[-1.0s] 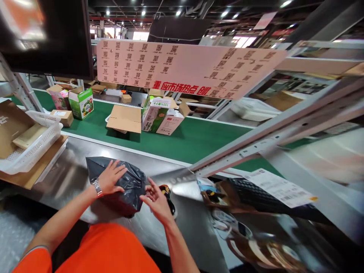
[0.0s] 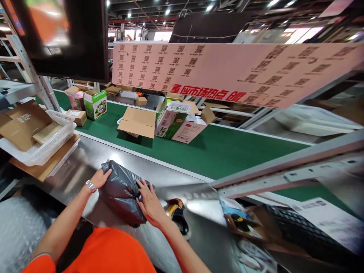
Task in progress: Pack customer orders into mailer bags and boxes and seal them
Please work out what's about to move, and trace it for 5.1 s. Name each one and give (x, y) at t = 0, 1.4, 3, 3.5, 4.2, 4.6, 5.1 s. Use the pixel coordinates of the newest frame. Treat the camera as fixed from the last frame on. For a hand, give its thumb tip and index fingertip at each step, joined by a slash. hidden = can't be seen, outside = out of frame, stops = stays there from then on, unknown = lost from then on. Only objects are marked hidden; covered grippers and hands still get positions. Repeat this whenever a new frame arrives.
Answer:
black plastic-wrapped parcel: (123, 193) (129, 194) (109, 195) (124, 196) (119, 190) (127, 191) (136, 182)
yellow tape dispenser with tape roll: (177, 216) (177, 216) (114, 163) (139, 179) (149, 187) (178, 227) (169, 211)
right hand: (140, 198)/(135, 194) (156, 183)/(146, 179) (110, 160)/(113, 153) (133, 180)/(134, 171) (152, 195)/(146, 179) (185, 241)/(176, 223) (176, 218)/(171, 204)

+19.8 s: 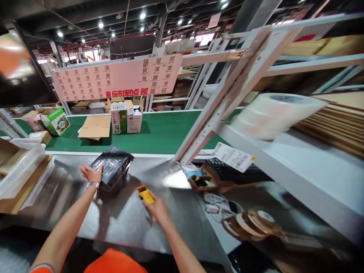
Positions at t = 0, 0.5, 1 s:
black plastic-wrapped parcel: (113, 170) (112, 170) (126, 185)
yellow tape dispenser with tape roll: (147, 200) (171, 185) (171, 185)
right hand: (144, 201)/(145, 195) (130, 154)/(130, 153) (151, 184)/(145, 182)

